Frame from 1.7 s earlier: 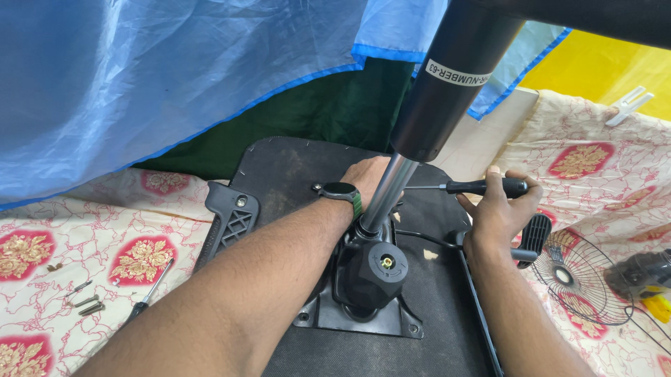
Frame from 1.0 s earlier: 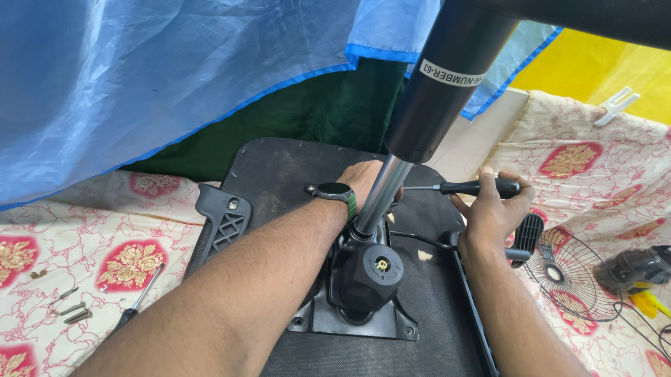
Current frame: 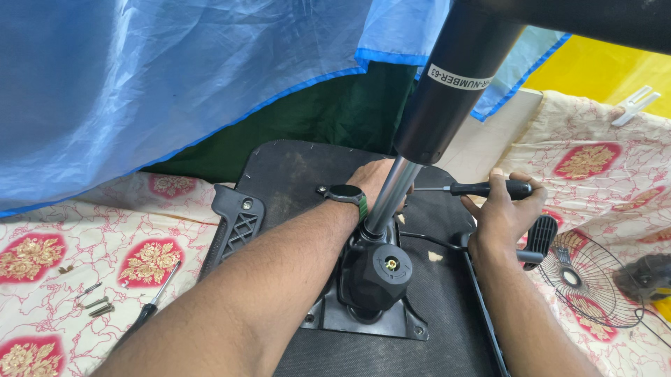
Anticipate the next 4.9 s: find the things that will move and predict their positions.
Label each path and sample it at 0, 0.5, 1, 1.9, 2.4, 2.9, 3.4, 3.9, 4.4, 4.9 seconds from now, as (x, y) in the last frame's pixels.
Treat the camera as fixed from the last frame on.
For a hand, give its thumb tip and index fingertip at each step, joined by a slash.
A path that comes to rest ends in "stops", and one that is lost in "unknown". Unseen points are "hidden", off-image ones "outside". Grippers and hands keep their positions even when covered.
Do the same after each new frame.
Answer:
left hand: (401, 196)/(407, 191) (402, 193)/(398, 192) (403, 188)/(401, 192) (404, 187)/(404, 196) (404, 195)/(397, 193) (402, 174)/(400, 194) (405, 187)/(401, 188) (404, 195)/(398, 194) (401, 184)/(401, 195) (402, 194)/(399, 190)

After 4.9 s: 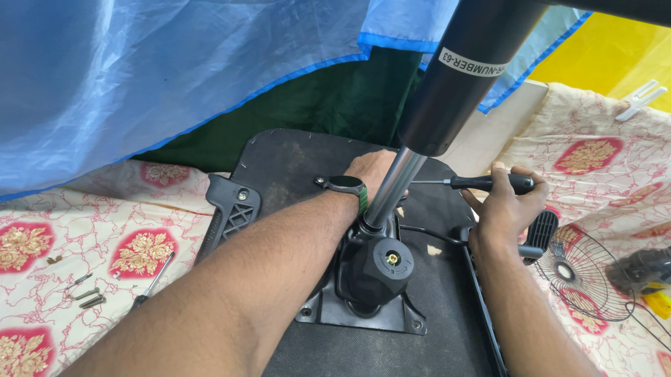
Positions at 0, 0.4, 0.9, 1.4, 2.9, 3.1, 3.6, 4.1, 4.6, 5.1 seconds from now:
left hand: (405, 186)/(401, 182) (408, 157)/(407, 179) (404, 172)/(398, 184) (403, 176)/(395, 187) (404, 186)/(400, 184) (403, 178)/(401, 187) (400, 188)/(401, 177) (401, 179)/(400, 182) (405, 185)/(400, 185) (403, 190)/(404, 185)

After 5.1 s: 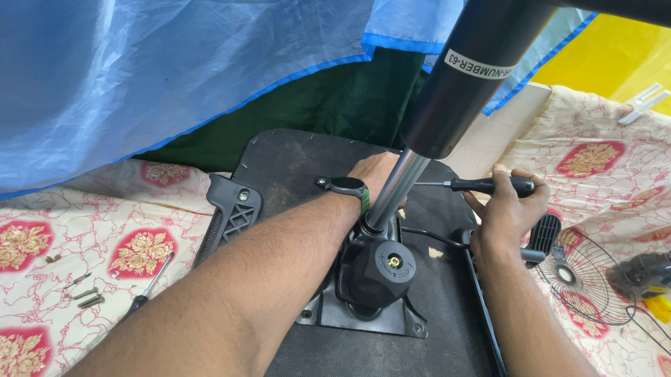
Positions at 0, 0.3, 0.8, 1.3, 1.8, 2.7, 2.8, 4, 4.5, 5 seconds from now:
black-handled screwdriver: (472, 185) (469, 185) (471, 186) (471, 185) (484, 185) (484, 188) (484, 188) (482, 187) (480, 181) (463, 158)
left hand: (405, 191)/(406, 186) (405, 188)/(400, 189) (407, 188)/(401, 188) (408, 185)/(403, 184) (406, 188)/(399, 184) (406, 180)/(403, 185) (406, 183)/(402, 183) (401, 174)/(402, 179) (405, 188)/(400, 182) (405, 185)/(401, 184)
right hand: (498, 169)/(517, 173) (497, 168)/(515, 174) (496, 170)/(517, 174) (497, 169)/(518, 172) (529, 169)/(545, 181) (528, 166)/(549, 178) (526, 166)/(549, 177) (509, 167)/(554, 167) (509, 163)/(563, 156) (471, 137)/(524, 121)

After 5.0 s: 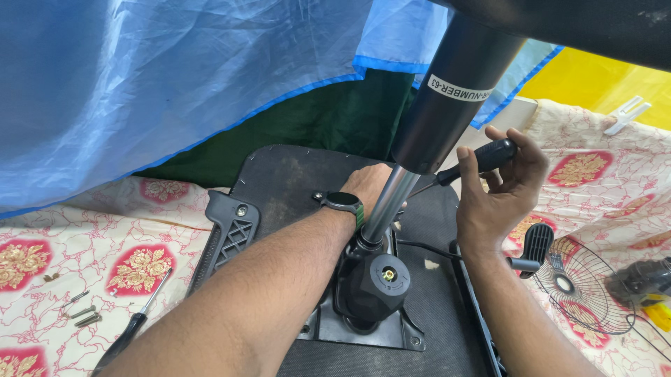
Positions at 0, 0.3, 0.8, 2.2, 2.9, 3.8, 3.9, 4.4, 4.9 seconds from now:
black-handled screwdriver: (454, 173) (446, 167) (456, 157) (452, 152) (457, 149) stops
right hand: (461, 153)/(511, 137) (446, 156)/(498, 131) (443, 160)/(495, 141) (436, 156)/(475, 129) (444, 159)/(489, 126) (451, 156)/(495, 129) (453, 158)/(496, 131) (449, 156)/(496, 130) (447, 156)/(491, 130)

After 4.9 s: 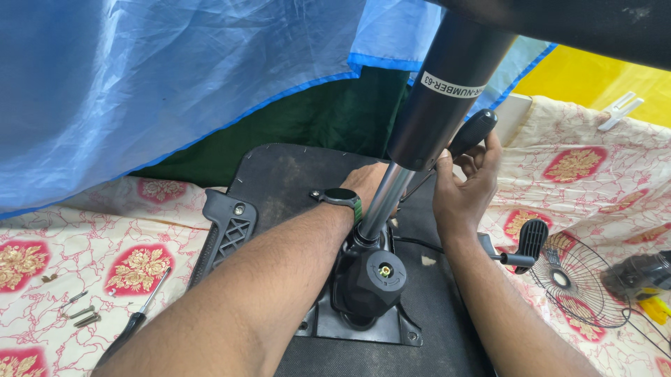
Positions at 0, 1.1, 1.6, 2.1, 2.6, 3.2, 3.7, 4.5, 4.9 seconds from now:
black-handled screwdriver: (454, 148) (449, 165) (382, 175) (378, 173) stops
left hand: (399, 192)/(398, 195) (397, 189)/(394, 196) (396, 195)/(379, 187) (392, 203)/(372, 186) (394, 202)/(371, 186) (396, 202)/(377, 187) stops
right hand: (443, 151)/(486, 125) (439, 154)/(453, 137) (395, 197)/(405, 191) (391, 202)/(398, 196) (390, 198)/(404, 189) (394, 197)/(403, 184) (393, 194)/(409, 183) stops

